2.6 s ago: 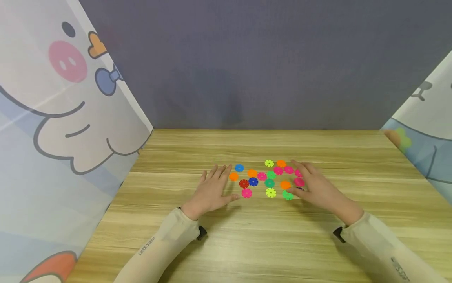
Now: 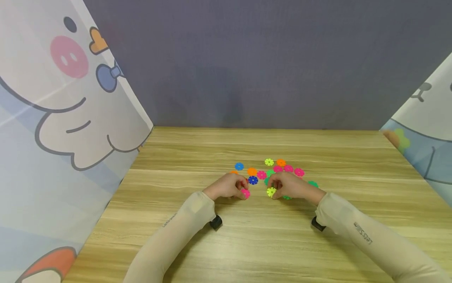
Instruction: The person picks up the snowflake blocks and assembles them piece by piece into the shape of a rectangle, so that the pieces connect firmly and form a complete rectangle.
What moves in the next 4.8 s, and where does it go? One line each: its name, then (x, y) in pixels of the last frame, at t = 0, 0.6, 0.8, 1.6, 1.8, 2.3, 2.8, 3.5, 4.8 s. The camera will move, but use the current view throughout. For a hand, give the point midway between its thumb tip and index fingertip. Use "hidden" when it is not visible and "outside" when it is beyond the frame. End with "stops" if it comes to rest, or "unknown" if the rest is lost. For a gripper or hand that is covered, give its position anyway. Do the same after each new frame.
pink snowflake block: (246, 193) (244, 196) (243, 197) (244, 191) (245, 186) (247, 183) (248, 183) (252, 183) (253, 184)
yellow snowflake block: (271, 192) (273, 192) (273, 192) (273, 185) (273, 185) (270, 181) (266, 180) (263, 182) (260, 182)
left hand: (247, 198) (244, 199) (244, 197) (244, 190) (245, 186) (246, 184) (246, 183) (249, 183) (251, 182)
right hand: (272, 197) (275, 195) (276, 194) (277, 187) (277, 186) (275, 184) (271, 183) (267, 184) (263, 184)

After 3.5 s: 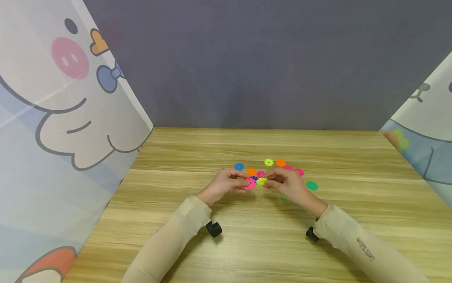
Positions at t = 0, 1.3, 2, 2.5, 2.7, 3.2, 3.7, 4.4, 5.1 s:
pink snowflake block: (251, 183) (252, 184) (251, 184) (247, 185) (246, 185) stops
yellow snowflake block: (262, 182) (259, 182) (258, 181) (254, 182) stops
right hand: (266, 184) (262, 184) (261, 183) (268, 181) (273, 181) (282, 185) (287, 192) (287, 198) (289, 201)

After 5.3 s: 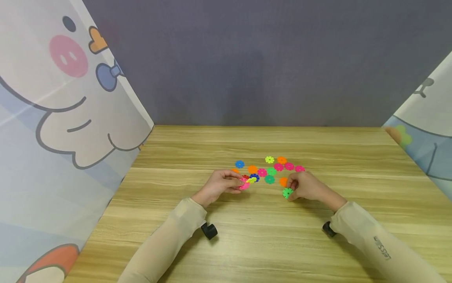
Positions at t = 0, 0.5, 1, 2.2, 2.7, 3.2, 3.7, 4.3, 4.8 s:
pink snowflake block: (244, 184) (244, 183) (244, 183) (247, 184) (248, 185) (246, 185) (247, 186) (245, 191) (243, 195)
light green snowflake block: (287, 193) (282, 190) (273, 182) (264, 180) (263, 180) (261, 181) (260, 180) (259, 184) (256, 186)
right hand: (291, 199) (285, 193) (278, 184) (268, 180) (267, 180) (265, 182) (264, 180) (261, 183) (258, 185)

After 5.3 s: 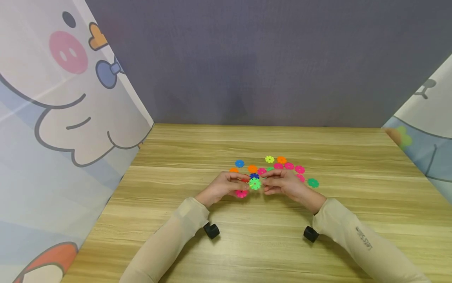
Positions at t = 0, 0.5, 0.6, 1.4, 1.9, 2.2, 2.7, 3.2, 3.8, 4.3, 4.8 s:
purple snowflake block: (300, 188) (300, 188) (300, 188) (300, 188) (300, 188) (300, 188) (298, 188) (299, 189) (293, 189) (283, 185) (275, 183)
right hand: (263, 182) (274, 181) (276, 181) (294, 181) (302, 184) (303, 186) (300, 190) (299, 194) (294, 192) (287, 187) (279, 185)

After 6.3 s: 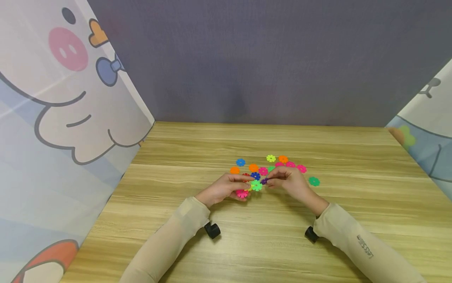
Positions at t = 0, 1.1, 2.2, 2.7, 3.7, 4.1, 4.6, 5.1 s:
purple snowflake block: (265, 181) (265, 183) (266, 179) (266, 179) (256, 176) stops
right hand: (269, 183) (268, 183) (270, 179) (268, 180) (295, 172) (306, 173) (315, 176) (319, 182)

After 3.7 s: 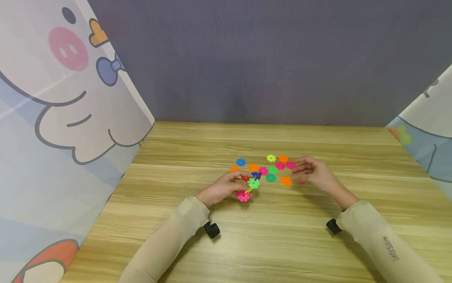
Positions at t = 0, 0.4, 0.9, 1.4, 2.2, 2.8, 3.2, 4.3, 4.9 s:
teal green snowflake block: (314, 181) (314, 181) (314, 181) (314, 181) (316, 180) (311, 179) (300, 178) (272, 179) (268, 177)
right hand: (295, 171) (305, 172) (315, 176) (318, 182) (318, 185) (315, 180) (305, 178) (278, 181) (273, 179)

